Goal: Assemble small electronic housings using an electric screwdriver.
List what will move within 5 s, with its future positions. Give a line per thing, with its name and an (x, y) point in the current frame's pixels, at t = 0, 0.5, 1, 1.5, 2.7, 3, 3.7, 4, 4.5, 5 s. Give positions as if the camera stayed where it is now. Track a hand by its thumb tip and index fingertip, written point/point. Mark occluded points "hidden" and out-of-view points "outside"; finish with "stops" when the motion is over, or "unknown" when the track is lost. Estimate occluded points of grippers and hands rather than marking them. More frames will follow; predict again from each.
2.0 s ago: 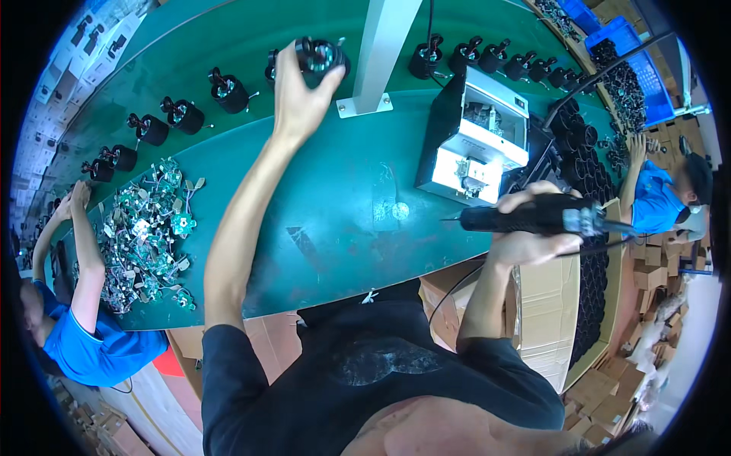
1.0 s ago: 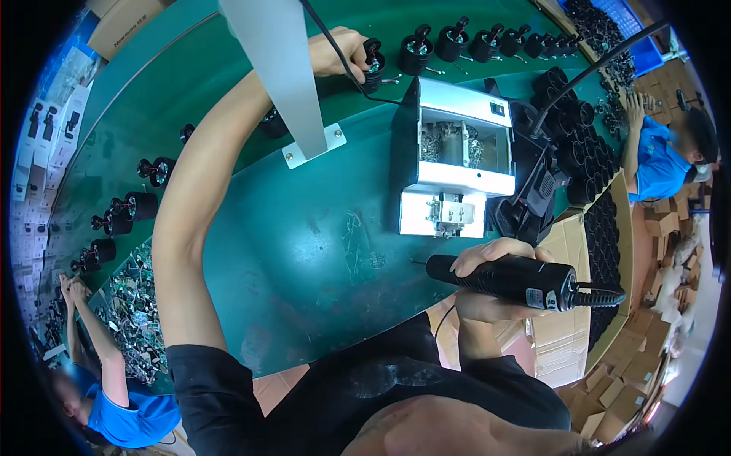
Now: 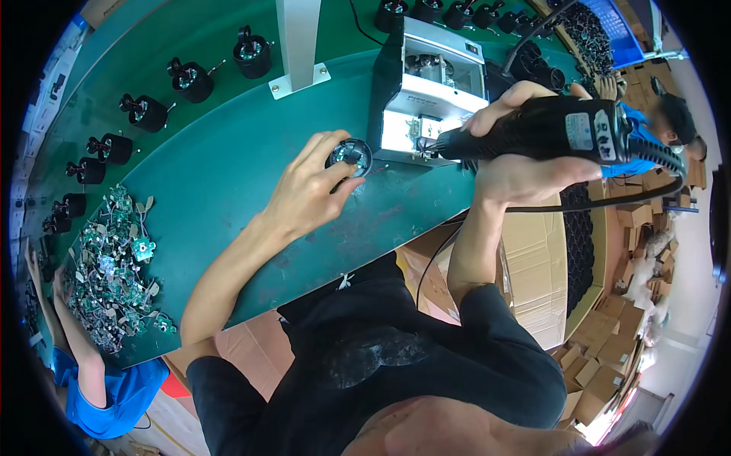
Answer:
black electric screwdriver: (537, 130) (498, 175) (487, 167) (470, 166) (490, 160) (472, 166) (485, 172) (496, 179) (497, 177) (494, 182)
black cylindrical housing: (349, 158) (356, 162) (357, 162) (359, 163) (375, 183) (370, 179) (268, 25) (249, 58) stops
black cylindrical housing: (391, 15) (391, 15) (391, 15) (391, 15) (391, 15) (391, 15) (391, 15) (391, 15) (350, 25) outside
left hand: (350, 180)/(351, 171) (360, 181)/(350, 172) (362, 183)/(356, 168) (363, 186)/(356, 168) (364, 201)/(366, 155) (367, 199)/(365, 156) (270, 47)/(271, 18) (268, 23)/outside (342, 22)/(352, 12) outside
right hand: (601, 196)/(573, 88) (588, 235)/(582, 109) (584, 228)/(569, 92) (558, 228)/(535, 84) (580, 221)/(561, 75) (554, 241)/(535, 87) (536, 192)/(507, 127) (538, 209)/(518, 140) stops

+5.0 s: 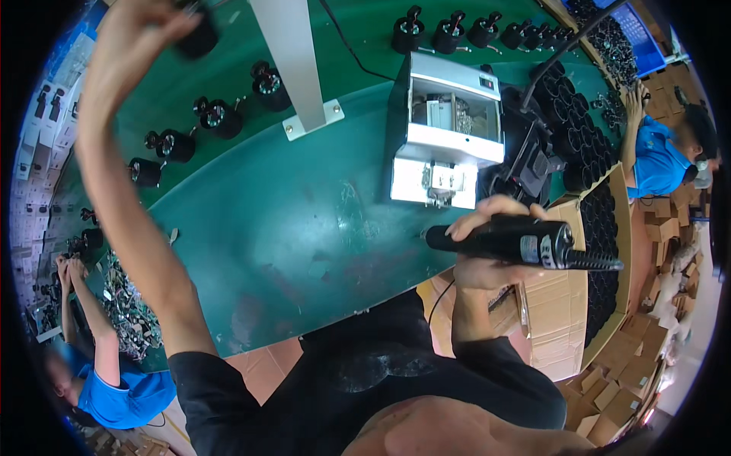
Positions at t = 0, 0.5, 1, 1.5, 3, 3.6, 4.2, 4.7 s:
black electric screwdriver: (505, 241) (551, 216) (510, 254) (499, 234) (519, 246) (464, 217) (509, 224) (505, 234)
black cylindrical housing: (194, 32) (367, 202) (375, 201) (380, 204) (397, 225) (398, 218) (249, 14) (278, 81)
left hand: (194, 27)/(175, 34) (371, 227)/(365, 221) (377, 224)/(365, 215) (379, 226)/(367, 218) (384, 241)/(382, 200) (387, 241)/(383, 201) (256, 32)/(238, 2) (301, 41)/(303, 24)
right hand: (544, 276)/(539, 196) (611, 307)/(632, 182) (588, 328)/(613, 219) (583, 307)/(593, 174) (599, 325)/(623, 199) (543, 294)/(513, 130) (559, 253)/(542, 178) (544, 270)/(530, 193)

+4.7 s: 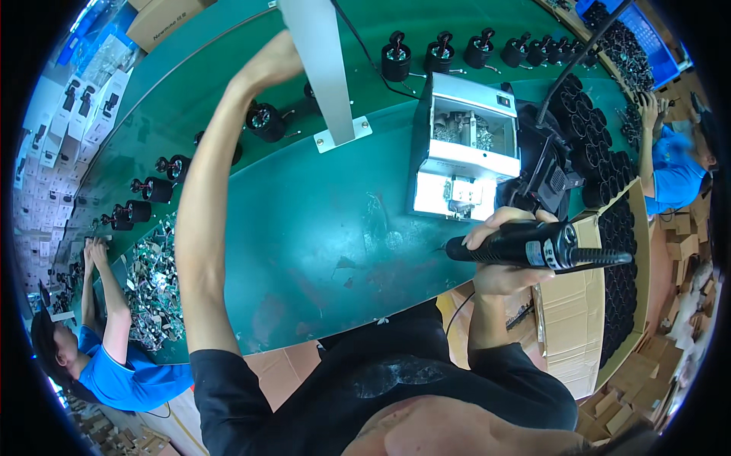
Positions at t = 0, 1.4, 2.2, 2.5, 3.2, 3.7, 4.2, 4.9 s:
black electric screwdriver: (516, 245) (570, 265) (519, 249) (494, 236) (554, 230) (516, 231) (427, 169) (515, 239)
black cylindrical housing: (395, 60) (361, 221) (399, 220) (402, 222) (400, 224) (412, 236) (408, 230) (254, 54)
left hand: (324, 61)/(326, 45) (362, 245)/(367, 232) (398, 244)/(389, 237) (399, 246)/(390, 238) (399, 248)/(393, 206) (401, 252)/(400, 211) (399, 251)/(395, 207) (274, 45)/(263, 31)
right hand: (554, 280)/(541, 205) (624, 324)/(648, 213) (597, 308)/(608, 193) (571, 292)/(569, 162) (618, 293)/(620, 172) (602, 292)/(596, 161) (525, 224)/(432, 82) (572, 262)/(551, 192)

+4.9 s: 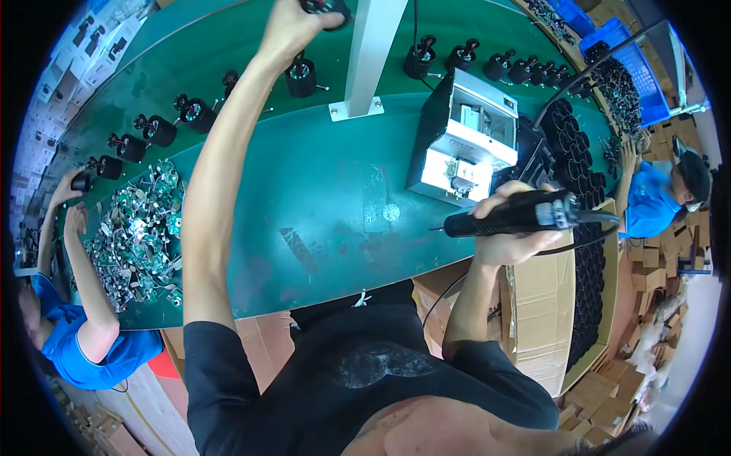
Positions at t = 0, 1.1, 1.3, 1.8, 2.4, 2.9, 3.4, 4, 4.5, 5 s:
black electric screwdriver: (514, 215) (515, 224) (510, 218) (513, 224) (565, 234) (540, 229) (514, 206) (527, 238) (551, 224) (561, 216)
black cylindrical housing: (327, 10) (320, 74) stops
black cylindrical housing: (419, 59) (416, 61) (404, 50) (261, 106) (392, 188) (399, 190) (399, 190) (398, 195) (407, 207) (406, 207)
left hand: (330, 14)/outside (403, 68)/(407, 63) (393, 51)/(391, 47) (220, 142)/(222, 130) (394, 211)/(390, 200) (402, 211)/(394, 200) (403, 211)/(392, 201) (402, 215)/(399, 188) (403, 224)/(408, 182) (403, 224)/(409, 186)
right hand: (562, 237)/(546, 180) (541, 257)/(540, 202) (530, 251)/(525, 190) (531, 252)/(532, 192) (605, 296)/(628, 210) (603, 282)/(621, 186) (580, 249)/(586, 154) (591, 282)/(587, 193) (610, 257)/(611, 178) (603, 267)/(615, 184)

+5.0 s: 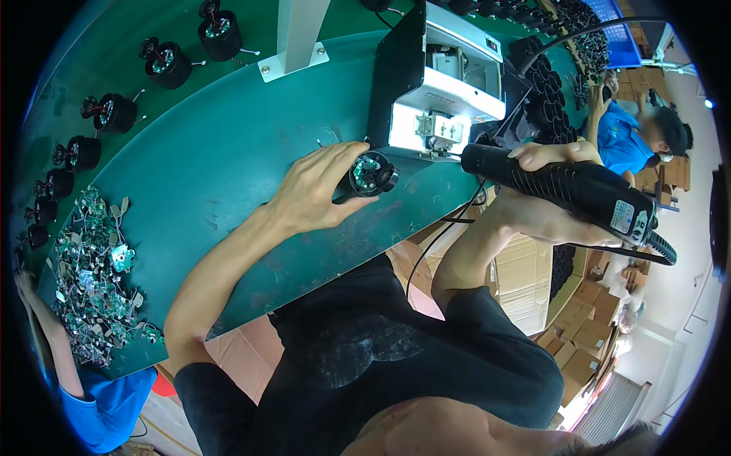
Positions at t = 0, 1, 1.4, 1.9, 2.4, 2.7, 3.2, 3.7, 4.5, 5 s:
black electric screwdriver: (562, 188) (531, 182) (512, 166) (549, 205) (503, 182) (504, 186) (506, 194) (508, 208) (557, 157) (561, 164)
black cylindrical housing: (368, 176) (374, 184) (373, 183) (198, 27) (252, 17) (228, 36) stops
black cylindrical housing: (376, 3) (376, 3) (376, 3) (376, 3) (376, 3) (376, 3) outside outside (344, 160) (351, 160)
left hand: (366, 193)/(368, 149) (370, 197)/(374, 154) (370, 198)/(372, 155) (233, 58)/(187, 11) (260, 17)/outside outside outside outside (350, 185)/(345, 177) (356, 186)/(345, 178)
right hand: (606, 250)/(626, 163) (607, 244)/(629, 141) (590, 236)/(602, 98) (602, 246)/(608, 173) (548, 203)/(527, 139) (547, 214)/(529, 146) (547, 226)/(539, 158) (544, 242)/(545, 176) (618, 227)/(609, 117) (620, 233)/(624, 134)

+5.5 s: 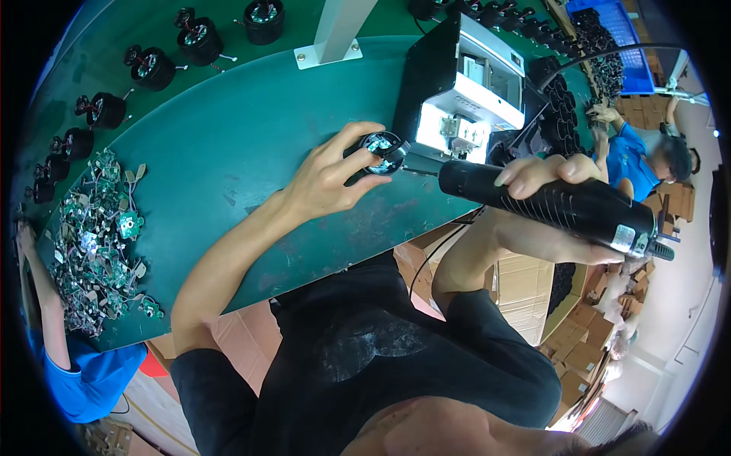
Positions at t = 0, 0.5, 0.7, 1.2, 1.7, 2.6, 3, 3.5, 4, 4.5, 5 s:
black electric screwdriver: (551, 203) (521, 182) (523, 190) (572, 173) (547, 185) (547, 166) (568, 221) (566, 221) (563, 223) (544, 199) (527, 191)
black cylindrical housing: (380, 154) (380, 154) (383, 155) (376, 155) (391, 176) (378, 171) outside (290, 11) stops
left hand: (380, 177)/(371, 167) (380, 176)/(376, 162) (384, 177)/(379, 159) (379, 181)/(378, 133) (384, 195)/(392, 148) (375, 190)/(382, 147) outside (358, 54)/(368, 33) (433, 185)/(438, 181) outside outside
right hand: (615, 262)/(639, 170) (592, 241)/(602, 124) (591, 257)/(606, 135) (618, 226)/(628, 146) (613, 243)/(632, 149) (610, 228)/(617, 124) (613, 276)/(641, 211) (611, 268)/(639, 213) (609, 266)/(636, 219) (583, 237)/(586, 175) (556, 231)/(547, 163)

